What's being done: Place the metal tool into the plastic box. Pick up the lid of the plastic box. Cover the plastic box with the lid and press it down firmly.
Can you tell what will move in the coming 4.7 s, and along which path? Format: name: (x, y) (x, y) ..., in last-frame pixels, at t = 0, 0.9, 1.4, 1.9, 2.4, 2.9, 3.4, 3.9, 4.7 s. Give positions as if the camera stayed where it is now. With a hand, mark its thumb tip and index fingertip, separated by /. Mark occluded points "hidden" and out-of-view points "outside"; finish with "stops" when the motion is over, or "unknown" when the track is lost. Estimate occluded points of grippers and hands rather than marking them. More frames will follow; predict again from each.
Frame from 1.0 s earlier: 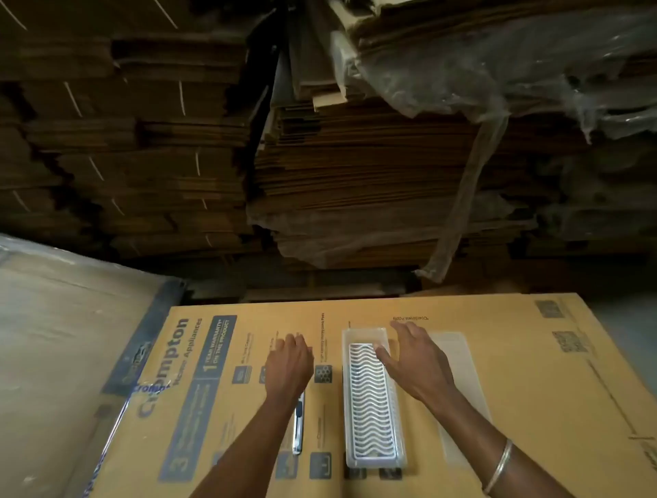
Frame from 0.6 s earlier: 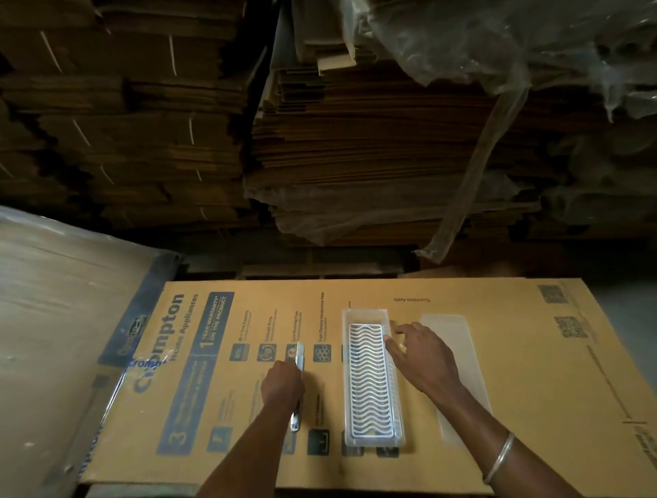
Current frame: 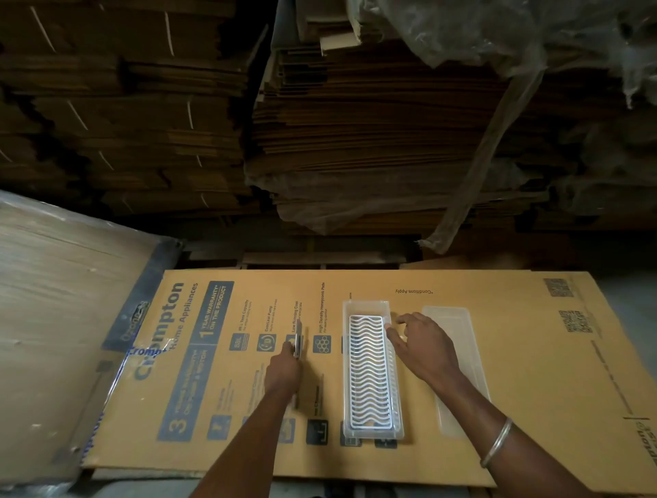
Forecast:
metal utility knife: (298, 363) (337, 338) (370, 351) (370, 359) (371, 363) hidden hidden hidden (370, 369)
translucent plastic lid: (457, 370) (457, 370) (457, 370) (456, 369) (441, 367) (379, 366) (370, 367) stops
left hand: (297, 358)/(293, 354) (348, 355)/(341, 321) (362, 354)/(373, 347) (371, 380)/(369, 357) (355, 353)/(363, 341) (333, 364)/(329, 363) (358, 429)/(344, 407) (348, 440)/(349, 403) (353, 444)/(341, 348)
right hand: (389, 323)/(396, 319) (395, 321)/(401, 317) (433, 362)/(461, 347) (426, 386)/(466, 360) (413, 377)/(451, 344) (350, 380)/(384, 333) (341, 378)/(379, 333) (338, 379)/(380, 334) (373, 371)/(382, 303)

